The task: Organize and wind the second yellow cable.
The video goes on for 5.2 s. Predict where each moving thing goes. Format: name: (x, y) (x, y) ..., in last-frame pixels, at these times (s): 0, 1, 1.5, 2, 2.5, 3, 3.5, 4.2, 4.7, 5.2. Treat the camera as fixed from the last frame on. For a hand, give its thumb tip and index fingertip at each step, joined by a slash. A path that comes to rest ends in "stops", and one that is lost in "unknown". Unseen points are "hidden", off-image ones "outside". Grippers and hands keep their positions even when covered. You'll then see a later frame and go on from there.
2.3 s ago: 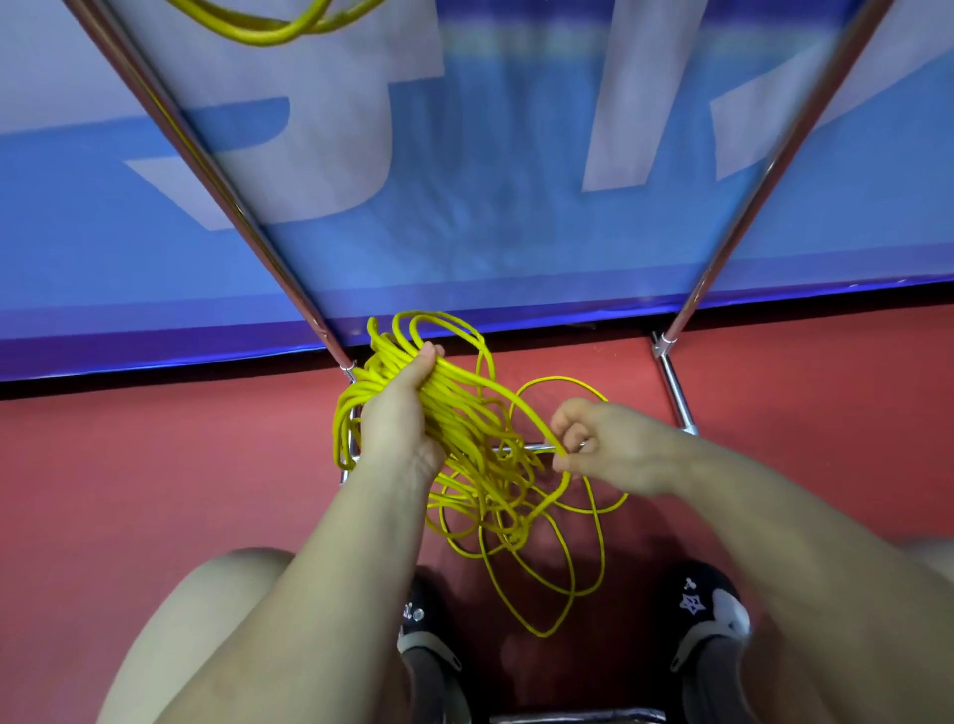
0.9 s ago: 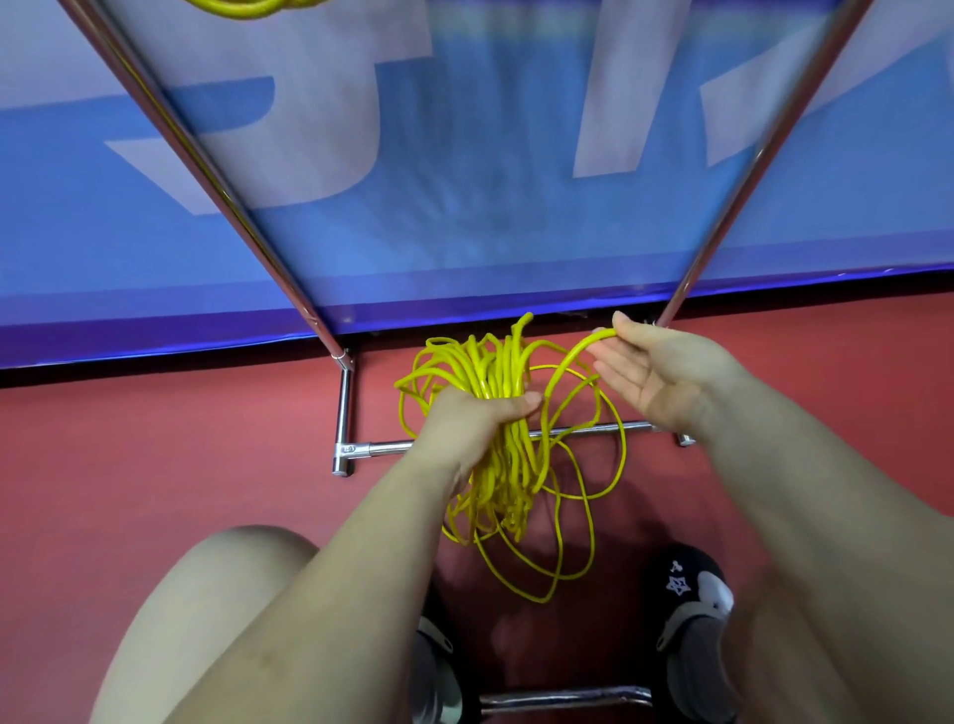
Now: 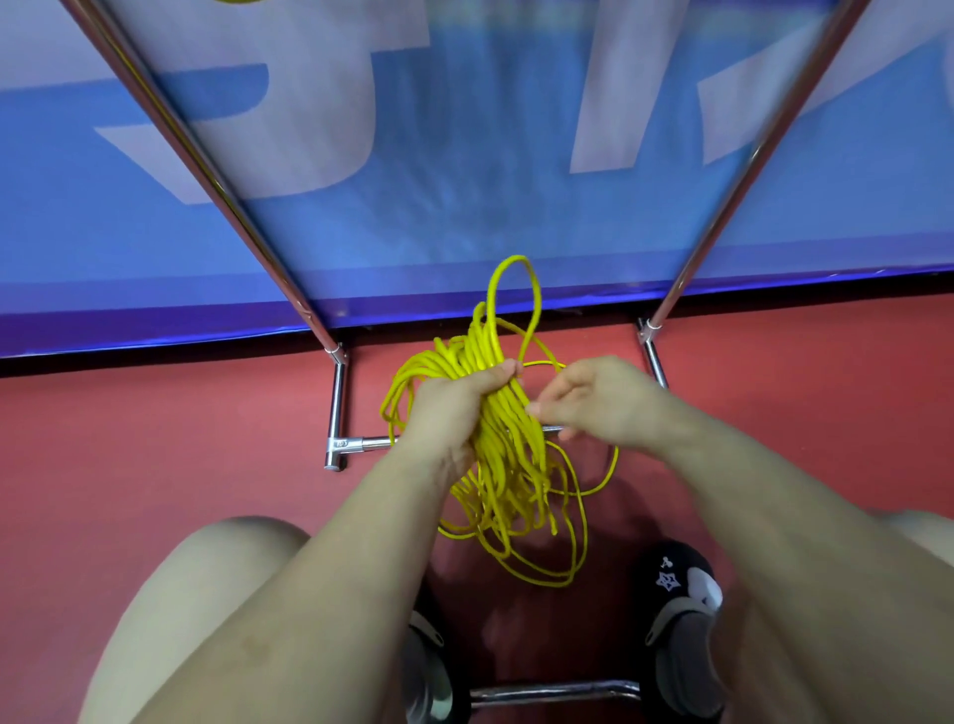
yellow extension cable: (499, 433) (483, 432) (511, 438) (513, 440) (471, 420) (430, 410) (401, 410) (463, 421) (520, 439) (489, 433)
left hand: (517, 368)/(523, 372) (487, 351)/(497, 353) (547, 396)/(547, 393) (540, 395)/(540, 389) (464, 342)/(472, 336) (398, 325)/(407, 328) (373, 328)/(379, 322) (492, 377)/(496, 371) (559, 408)/(556, 392) (492, 362)/(493, 366)
right hand: (523, 408)/(541, 411) (529, 379)/(529, 360) (576, 332)/(577, 334) (543, 354)/(552, 383) (528, 377)/(528, 383) (556, 439)/(568, 442) (559, 412)/(559, 407) (570, 334)/(565, 330) (585, 320)/(576, 317) (512, 433)/(527, 419)

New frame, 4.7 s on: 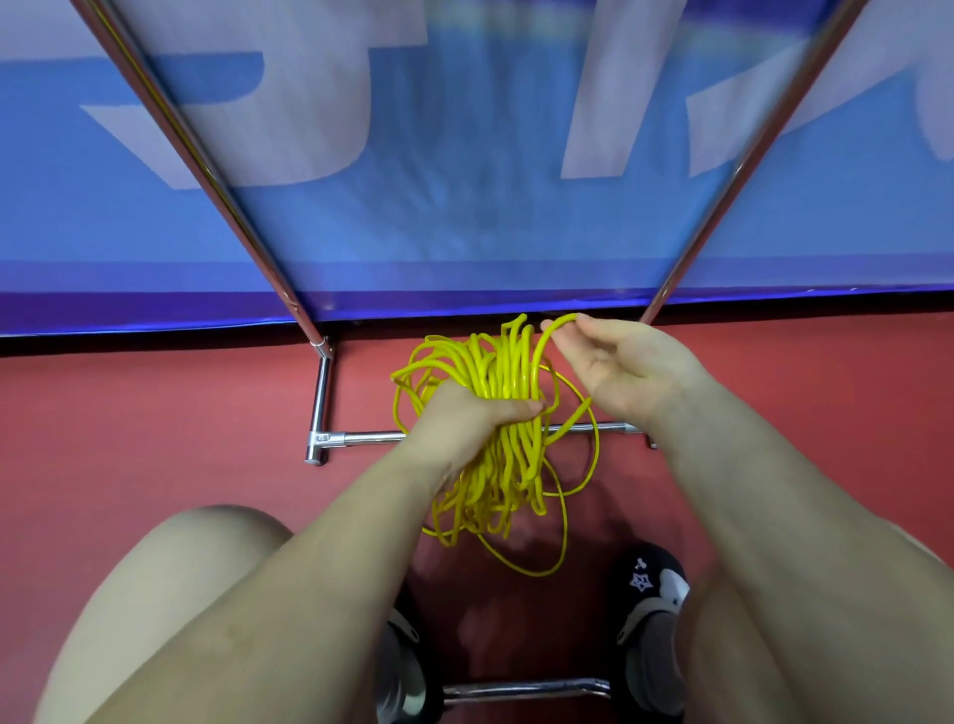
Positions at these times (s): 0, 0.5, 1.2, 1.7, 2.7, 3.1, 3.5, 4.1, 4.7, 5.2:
yellow extension cable: (501, 436) (470, 430) (438, 419) (456, 427) (479, 433) (467, 426) (436, 407) (476, 427) (479, 425) (455, 416)
left hand: (541, 407)/(538, 391) (477, 360)/(477, 364) (429, 333)/(429, 336) (472, 352)/(472, 357) (505, 372)/(496, 373) (482, 358)/(478, 361) (429, 330)/(436, 335) (511, 375)/(508, 383) (508, 375)/(503, 378) (461, 330)/(460, 347)
right hand: (568, 322)/(560, 319) (493, 430)/(509, 417) (535, 434)/(547, 441) (525, 373)/(524, 352) (511, 391)/(515, 386) (512, 400)/(510, 399) (533, 428)/(547, 435) (541, 328)/(542, 327) (528, 363)/(530, 334) (527, 399)/(510, 372)

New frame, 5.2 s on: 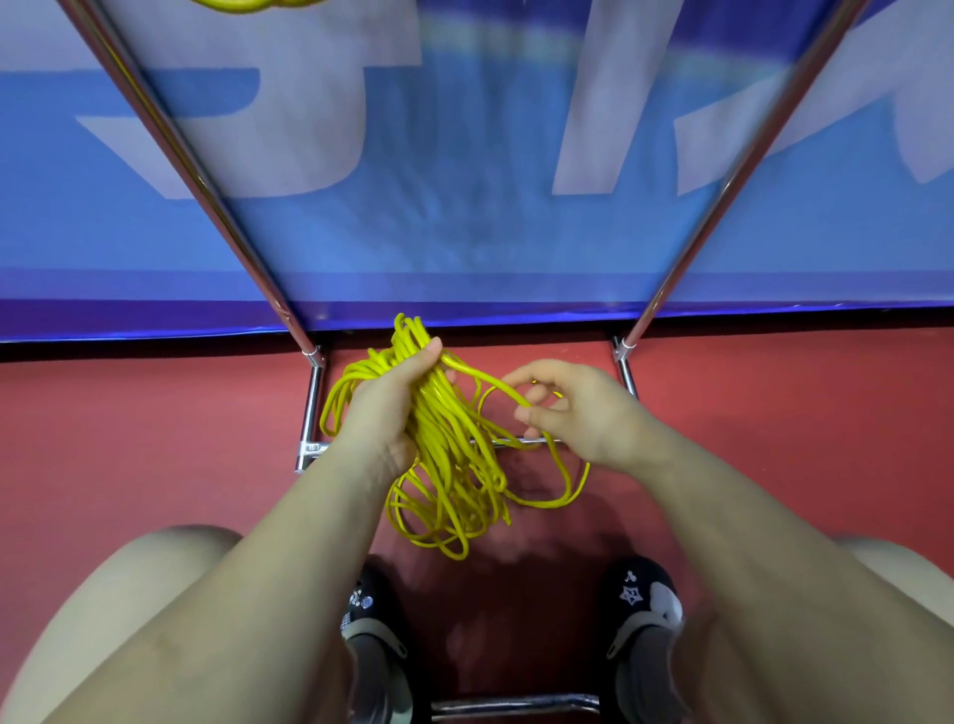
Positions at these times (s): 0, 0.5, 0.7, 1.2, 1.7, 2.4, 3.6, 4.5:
yellow extension cable: (444, 430) (434, 419) (408, 405) (365, 431) (433, 424) (483, 437) (431, 450) (468, 448)
left hand: (452, 344)/(451, 361) (427, 331)/(429, 343) (381, 312)/(384, 325) (382, 353)/(371, 363) (473, 395)/(458, 381) (509, 394)/(499, 392) (463, 392)/(453, 394) (487, 388)/(484, 394)
right hand: (517, 413)/(500, 387) (511, 471)/(534, 481) (554, 469)/(566, 472) (570, 373)/(565, 356) (544, 339)/(543, 344) (524, 350)/(524, 356) (508, 364)/(516, 364) (499, 445)/(505, 436)

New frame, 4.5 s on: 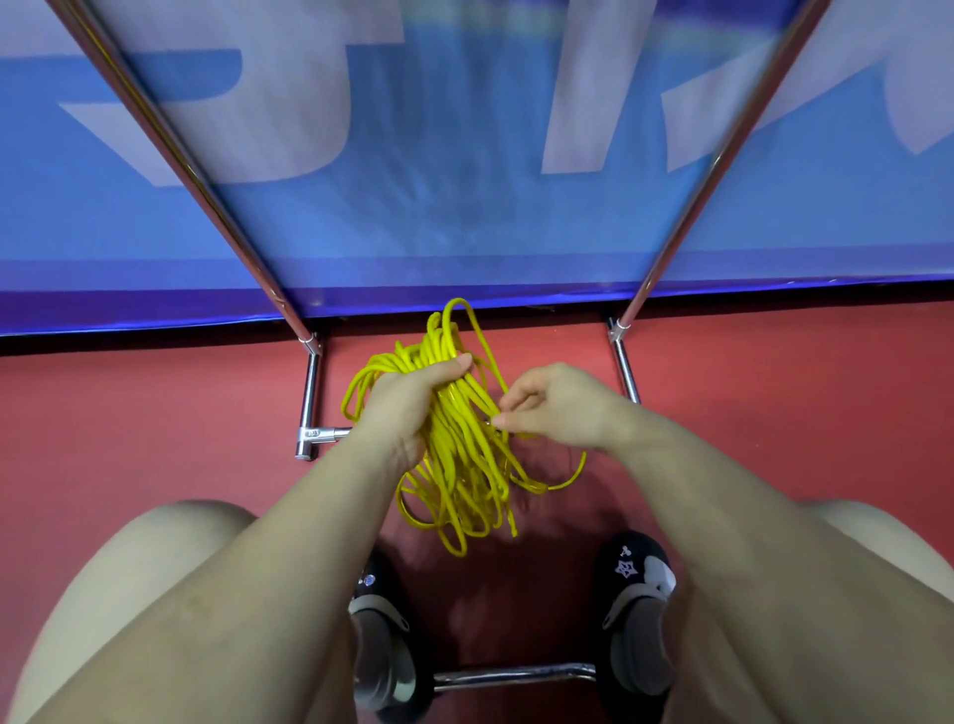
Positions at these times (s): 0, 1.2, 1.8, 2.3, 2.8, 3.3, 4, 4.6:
yellow extension cable: (459, 425) (476, 434) (465, 424) (440, 408) (425, 415) (450, 419) (409, 390) (358, 416)
left hand: (476, 366)/(474, 372) (503, 391)/(499, 388) (484, 370)/(482, 367) (443, 338)/(445, 342) (437, 344)/(433, 348) (449, 331)/(454, 351) (380, 312)/(384, 318) (378, 360)/(370, 356)
right hand: (490, 422)/(496, 413) (522, 339)/(525, 337) (496, 376)/(495, 392) (504, 422)/(517, 426) (532, 355)/(520, 331) (507, 393)/(494, 387) (563, 447)/(578, 453) (528, 353)/(533, 359)

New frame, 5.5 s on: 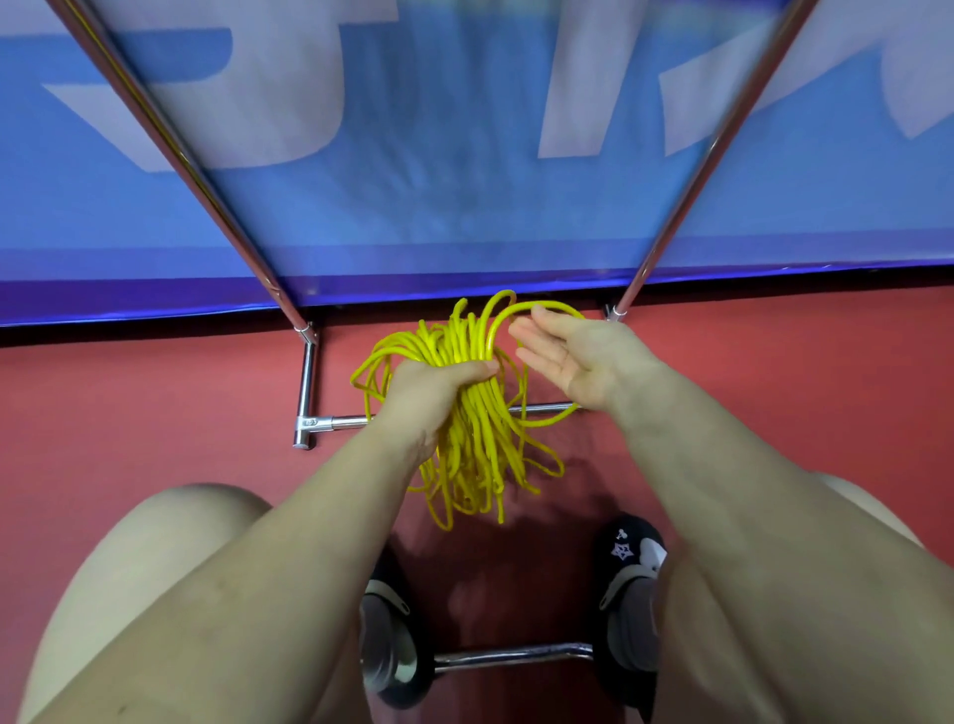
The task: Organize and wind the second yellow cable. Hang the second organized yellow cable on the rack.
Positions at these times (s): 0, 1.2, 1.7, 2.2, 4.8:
yellow extension cable: (471, 411) (381, 381) (418, 398) (470, 415) hidden
left hand: (497, 369)/(490, 365) (370, 306)/(369, 314) (421, 321)/(420, 332) (500, 354)/(494, 369) unknown
right hand: (525, 314)/(522, 316) (534, 392)/(525, 381) (495, 326)/(489, 312) (518, 313)/(533, 303) unknown

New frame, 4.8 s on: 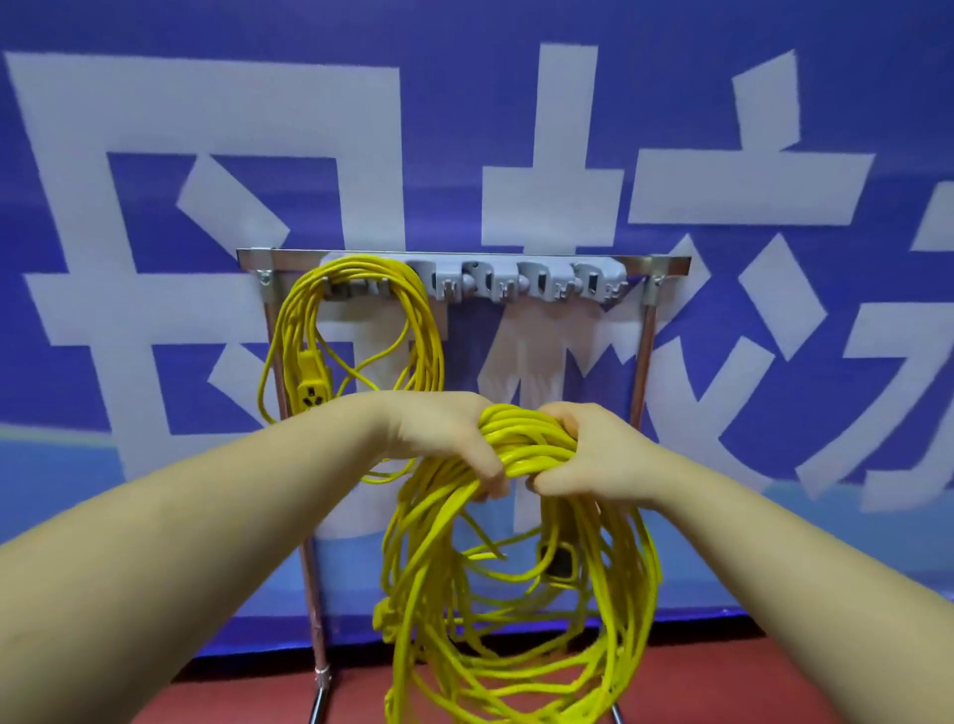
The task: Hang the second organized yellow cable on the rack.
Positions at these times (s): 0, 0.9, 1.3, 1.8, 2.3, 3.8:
yellow extension cable: (514, 560) (488, 637) (466, 692) (477, 680) (503, 671) (554, 634)
left hand: (500, 501)/(507, 478) (514, 483)/(509, 505) (469, 541)/(470, 567) (454, 534)/(460, 553) (474, 519)/(480, 547) (476, 553)/(460, 570)
right hand: (531, 489)/(528, 456) (517, 576)/(526, 592) (526, 612)/(550, 631) (574, 557)/(566, 558) (504, 574)/(496, 606) (543, 589)/(547, 575)

